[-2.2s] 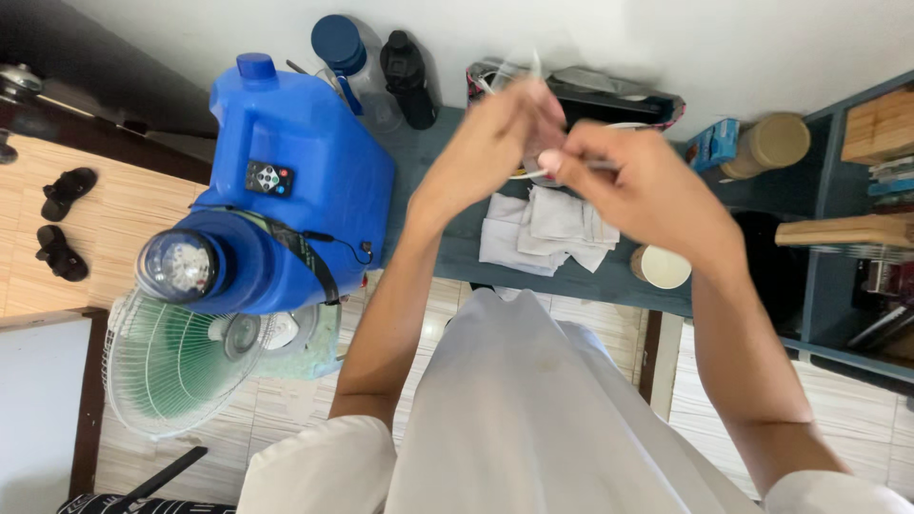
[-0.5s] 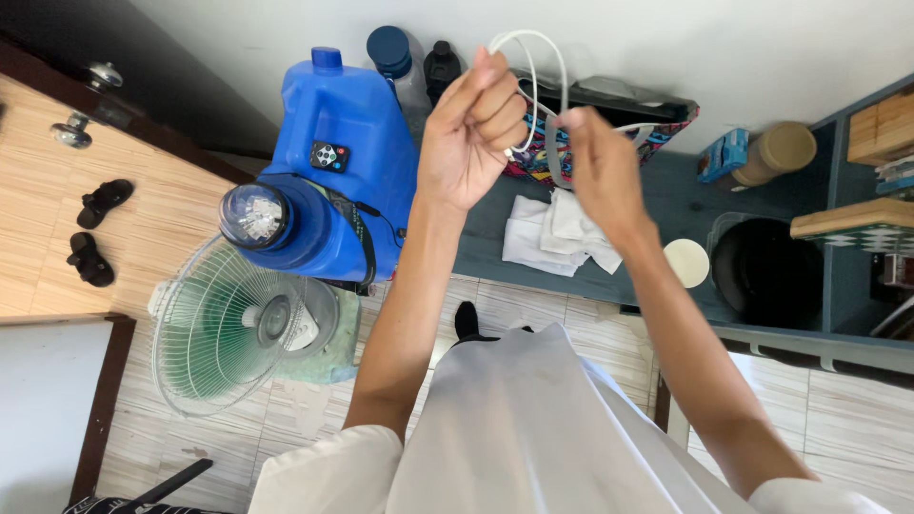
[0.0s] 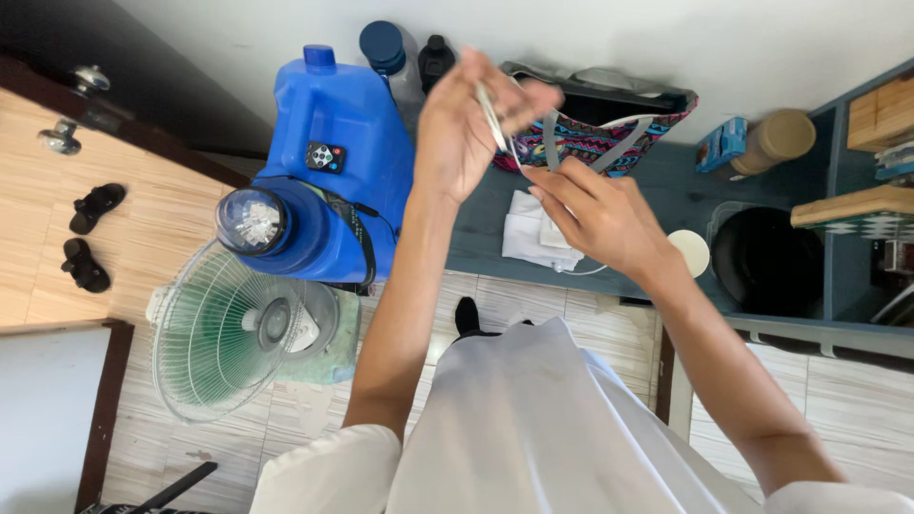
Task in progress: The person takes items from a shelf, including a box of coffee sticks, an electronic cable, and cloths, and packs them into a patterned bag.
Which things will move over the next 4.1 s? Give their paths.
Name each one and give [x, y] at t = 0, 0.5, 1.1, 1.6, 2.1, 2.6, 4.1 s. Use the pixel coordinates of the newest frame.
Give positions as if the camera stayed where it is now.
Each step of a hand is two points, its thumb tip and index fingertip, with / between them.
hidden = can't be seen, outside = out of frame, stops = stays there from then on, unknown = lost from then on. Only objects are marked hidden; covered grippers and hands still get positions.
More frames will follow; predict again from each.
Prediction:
white charging cable: [497, 123] [578, 184] [583, 151] [586, 160] [589, 154] [548, 87] [581, 178]
left hand: [453, 68]/[460, 67] [571, 136]/[563, 168] [549, 108]/[535, 151] [546, 124]/[560, 160] [550, 142]/[560, 176] [489, 74]/[507, 108] [573, 130]/[564, 174]
right hand: [536, 193]/[530, 171] [594, 127]/[603, 145] [629, 127]/[617, 154] [632, 148]/[634, 183] [626, 95]/[640, 155] [617, 114]/[620, 86] [602, 143]/[598, 181]

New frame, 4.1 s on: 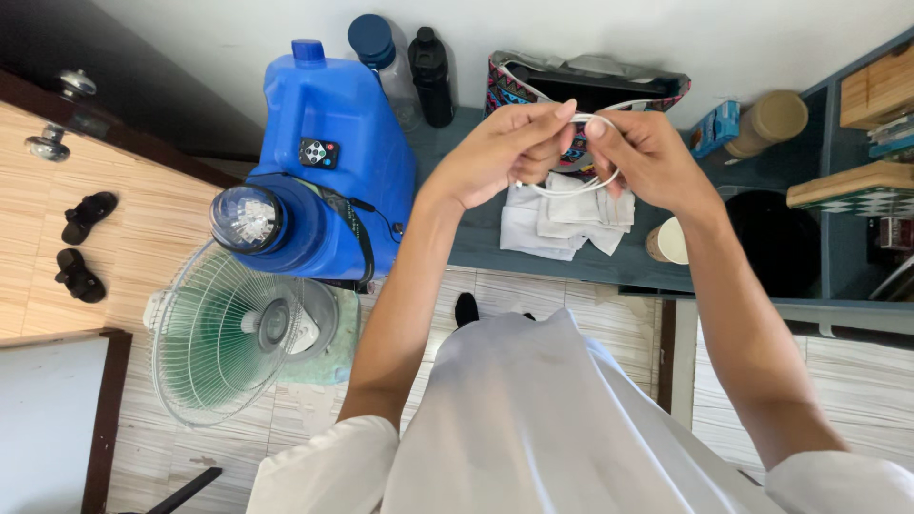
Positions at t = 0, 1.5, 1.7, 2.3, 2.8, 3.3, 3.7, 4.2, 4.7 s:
white charging cable: [574, 157] [576, 97] [575, 107] [584, 138] [596, 142] [608, 157] [615, 141] [595, 125] [583, 137]
left hand: [564, 107]/[556, 153] [545, 48]/[555, 86] [542, 54]/[553, 95] [553, 122]/[551, 116] [573, 121]/[571, 119] [585, 160]/[569, 151] [589, 161]/[572, 152] [563, 111]/[553, 121] [560, 106]/[567, 128]
right hand: [594, 121]/[592, 161] [604, 125]/[603, 92] [612, 126]/[611, 85] [595, 132]/[594, 133] [569, 163]/[585, 142] [600, 150]/[594, 143] [625, 110]/[627, 147] [636, 111]/[624, 122] [610, 86]/[608, 133]

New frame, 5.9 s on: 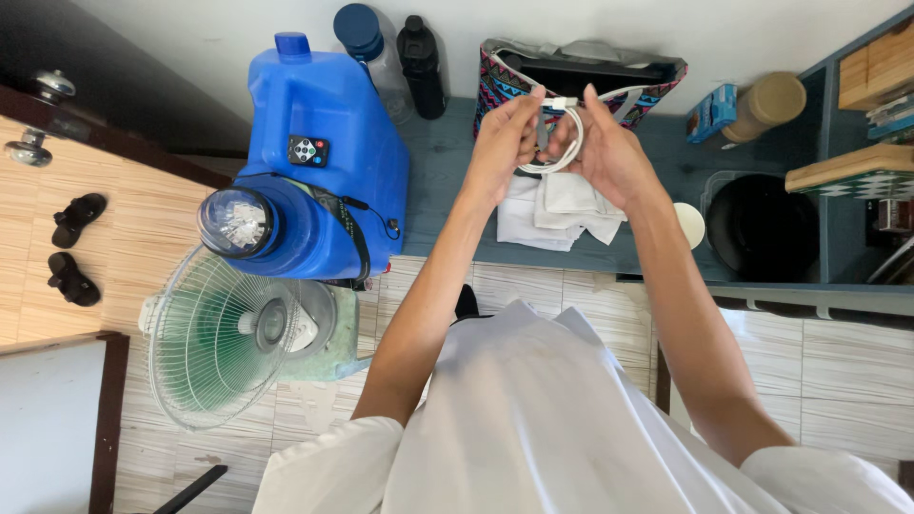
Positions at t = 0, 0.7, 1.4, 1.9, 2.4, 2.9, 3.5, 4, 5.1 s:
white charging cable: [551, 136] [486, 105] [520, 125] [613, 48] [600, 58] hidden hidden hidden hidden
left hand: [537, 94]/[530, 129] [452, 72]/[458, 106] [512, 87]/[516, 120] [558, 95]/[557, 68] [572, 140]/[579, 135] [570, 150]/[577, 143] [570, 153]/[573, 151] [571, 151]/[572, 152] [574, 158]/[581, 151]
right hand: [593, 89]/[568, 139] [529, 114]/[525, 115] [529, 85]/[525, 114] [618, 12]/[624, 38] [596, 49]/[599, 47] [562, 130]/[560, 123] [566, 158]/[565, 156] [571, 155]/[568, 154] [594, 165]/[591, 166]

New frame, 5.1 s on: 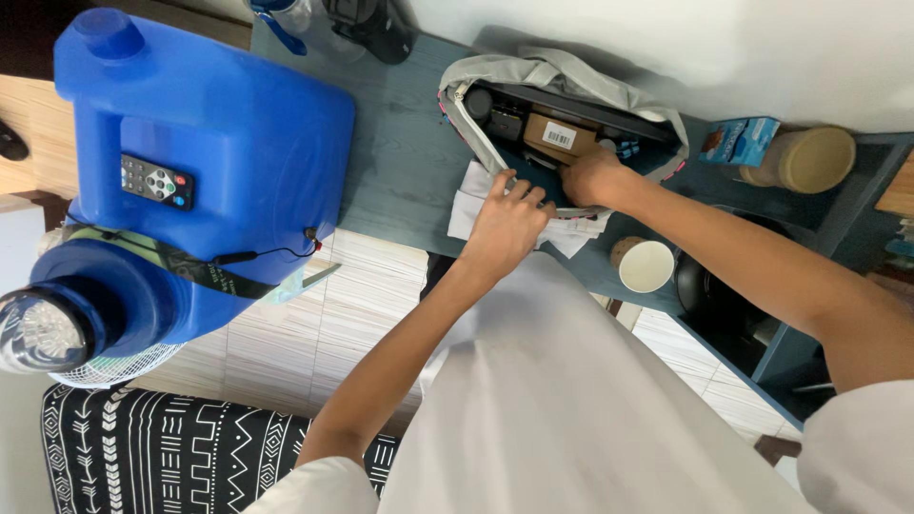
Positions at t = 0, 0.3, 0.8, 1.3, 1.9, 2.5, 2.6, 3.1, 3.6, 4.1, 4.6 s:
colorful patterned tote bag: [563, 128] [566, 125] [560, 123] [558, 112] [548, 98] [544, 115] [544, 115] [544, 115] [544, 115] [544, 115] [557, 106]
white towel with thin stripes: [574, 228] [574, 228] [574, 228] [574, 228] [574, 228] [574, 228] [544, 207] [547, 216] [434, 192] [374, 193] [384, 180]
left hand: [529, 220]/[541, 211] [528, 214]/[546, 203] [554, 190]/[570, 180] [514, 153]/[516, 133] [511, 111]/[506, 101] [479, 189]/[477, 173] [489, 192]/[483, 176] [533, 240]/[544, 223] [385, 166]/[389, 127] [387, 203]/[379, 165] [525, 33]/[513, 32]
right hand: [572, 185]/[570, 179] [619, 171]/[616, 167] [670, 205]/[656, 199] [665, 166]/[654, 153] [601, 123]/[604, 124] [496, 233]/[533, 191] [480, 239]/[524, 192] [570, 241]/[609, 206] [443, 235]/[445, 220] [477, 210]/[479, 205] [609, 96]/[601, 71]

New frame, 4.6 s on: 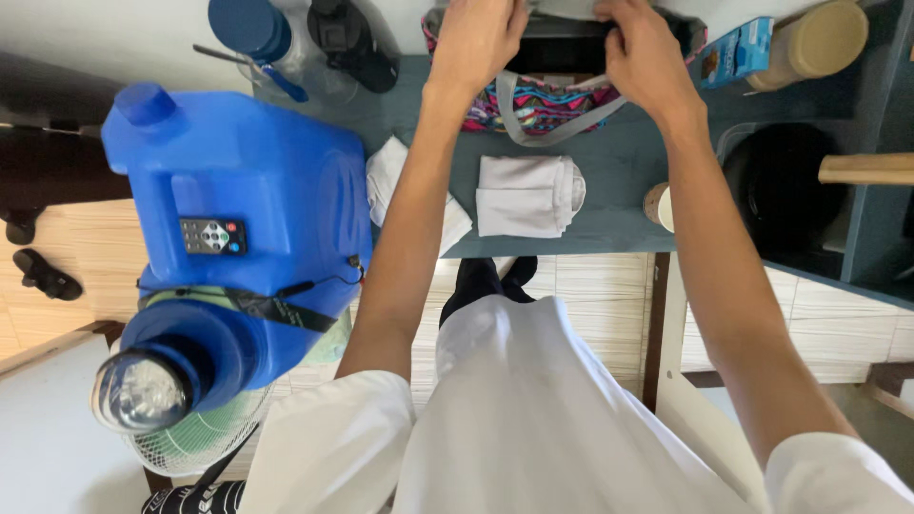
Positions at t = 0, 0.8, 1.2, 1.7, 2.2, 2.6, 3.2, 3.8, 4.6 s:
colorful patterned tote bag: [563, 71] [550, 84] [549, 93] [560, 88] [560, 89] [557, 93] [557, 76] [546, 99] [546, 99]
left hand: [526, 2]/[514, 5] [551, 140]/[561, 127] [573, 143]/[577, 130] [570, 155]/[581, 134] [557, 173]/[567, 159] [560, 176]/[569, 168] [569, 123]/[591, 98] [498, 201]/[465, 190] [513, 205]/[491, 189]
right hand: [618, 33]/[604, 13] [645, 34]/[611, 20] [643, 48]/[610, 35] [559, 114]/[532, 115] [552, 140]/[534, 140] [557, 141]/[538, 141] [658, 123]/[640, 138] [534, 195]/[580, 190] [538, 206]/[540, 189]

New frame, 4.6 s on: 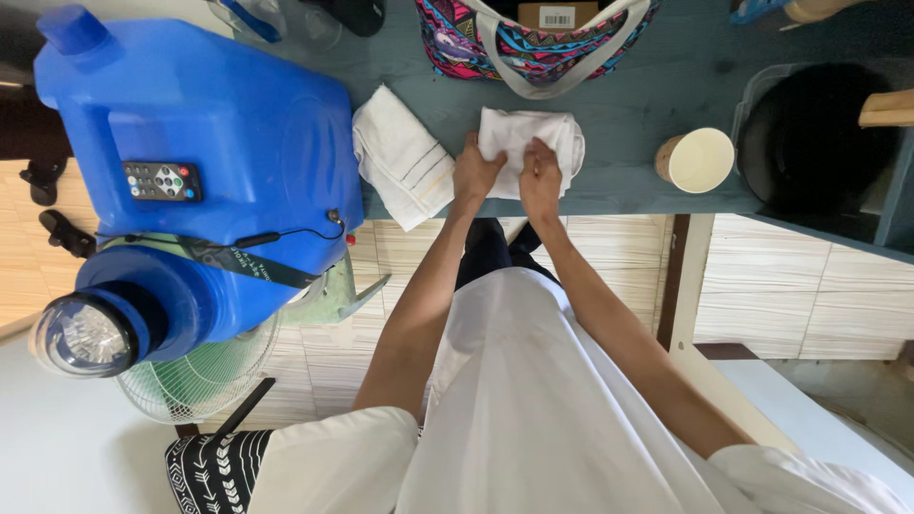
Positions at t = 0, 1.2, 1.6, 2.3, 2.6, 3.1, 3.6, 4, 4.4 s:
plain white folded cloth: [530, 151] [553, 166] [567, 152] [594, 167] [612, 160] [602, 27] outside outside outside
left hand: [506, 154]/[483, 137] [567, 175]/[530, 144] [580, 162]/[565, 140] [605, 120]/[591, 114] [622, 115]/[608, 97] outside outside [526, 32]/outside outside
right hand: [531, 152]/[534, 135] [567, 152]/[555, 146] [595, 130]/[598, 127] [618, 146]/[621, 127] [624, 152]/[619, 123] [628, 14]/[603, 19] outside outside [587, 3]/outside

